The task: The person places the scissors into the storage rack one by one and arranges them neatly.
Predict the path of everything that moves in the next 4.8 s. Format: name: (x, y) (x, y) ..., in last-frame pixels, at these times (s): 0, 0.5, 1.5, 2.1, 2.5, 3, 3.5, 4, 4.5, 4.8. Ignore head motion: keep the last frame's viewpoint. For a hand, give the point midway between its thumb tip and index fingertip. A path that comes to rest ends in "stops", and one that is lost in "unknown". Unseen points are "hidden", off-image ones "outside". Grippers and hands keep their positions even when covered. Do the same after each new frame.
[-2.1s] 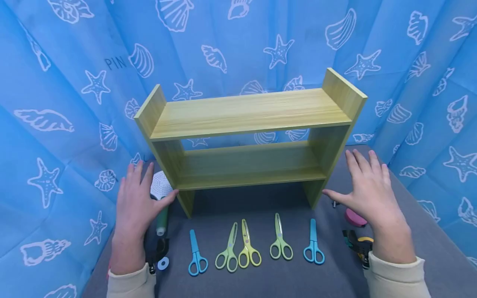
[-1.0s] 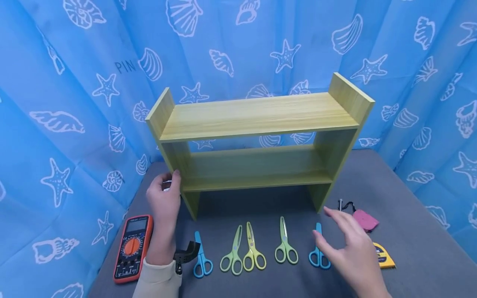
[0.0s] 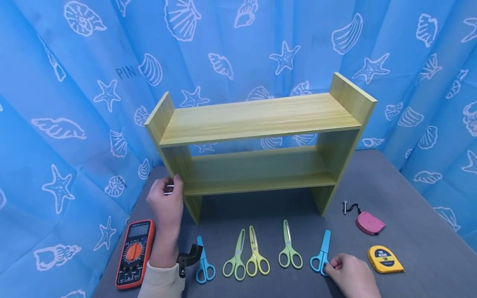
blue scissors with blade cover: (323, 255) (322, 252) (357, 203) (330, 142) (285, 110) (208, 98) (184, 118) (176, 125) stops
right hand: (333, 271) (334, 265) (372, 215) (351, 152) (301, 115) (226, 102) (200, 121) (194, 125) (213, 122) (241, 137)

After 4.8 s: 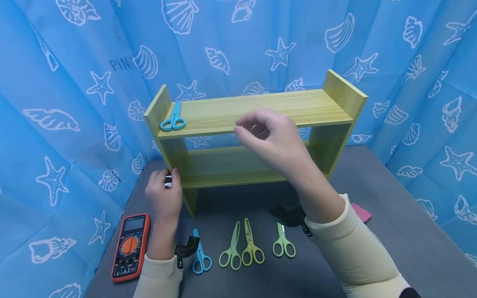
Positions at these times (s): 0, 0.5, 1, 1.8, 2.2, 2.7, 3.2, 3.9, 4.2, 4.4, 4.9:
light green scissors: (282, 239) (282, 239) (282, 239) (282, 239) (284, 240) (297, 236) (319, 218) (351, 158) (326, 117) (304, 96) (236, 80)
right hand: (241, 129) (266, 171) (288, 205) (296, 248) (300, 251) (314, 246) (339, 230) (375, 170) (351, 128) (328, 105) (258, 88)

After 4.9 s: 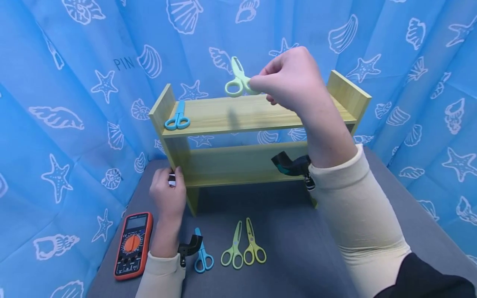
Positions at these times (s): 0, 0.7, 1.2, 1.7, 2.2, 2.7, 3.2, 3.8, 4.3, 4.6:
light green scissors: (241, 79) (208, 116) stops
yellow scissors: (253, 244) (253, 244) (253, 244) (253, 244) (253, 244) (253, 244) (253, 245) (256, 246) (271, 234) (282, 218)
right hand: (263, 88) (227, 118) (230, 118) (254, 151) (260, 195) (265, 232) (264, 249) (272, 254) (288, 240) (299, 225)

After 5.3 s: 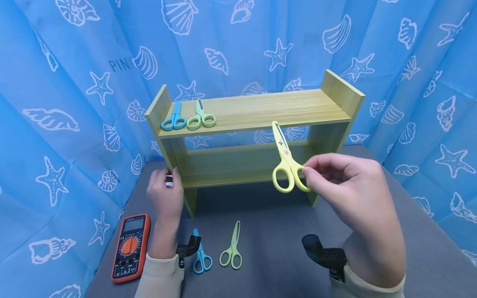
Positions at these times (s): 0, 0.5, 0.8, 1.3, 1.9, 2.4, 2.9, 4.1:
yellow scissors: (288, 162) (253, 109) (236, 103) (230, 114) stops
right hand: (308, 170) (275, 116) (259, 112) (255, 117) (264, 124) (256, 174) (247, 209) (247, 262)

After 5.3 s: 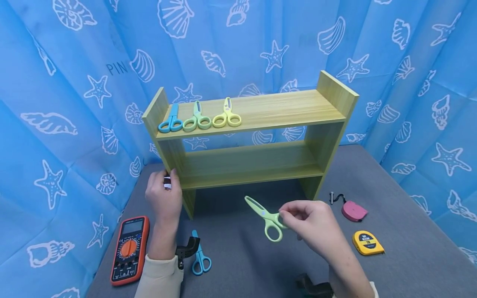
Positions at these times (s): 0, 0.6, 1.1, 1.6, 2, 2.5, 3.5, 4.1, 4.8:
light green scissors: (270, 219) (303, 179) (290, 112) (258, 109) (253, 113) stops
right hand: (285, 213) (324, 176) (310, 108) (273, 103) (278, 117) (284, 114) (270, 179) (240, 213) (215, 246)

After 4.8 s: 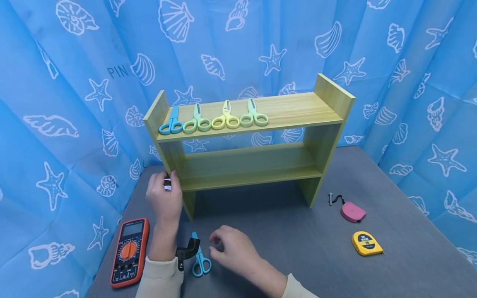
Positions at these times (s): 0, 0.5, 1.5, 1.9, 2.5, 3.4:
blue scissors with blade cover: (200, 257) (200, 258) (216, 243) (239, 224) (281, 185) (285, 103)
right hand: (215, 246) (214, 259) (231, 252) (255, 233) (299, 197) (302, 108)

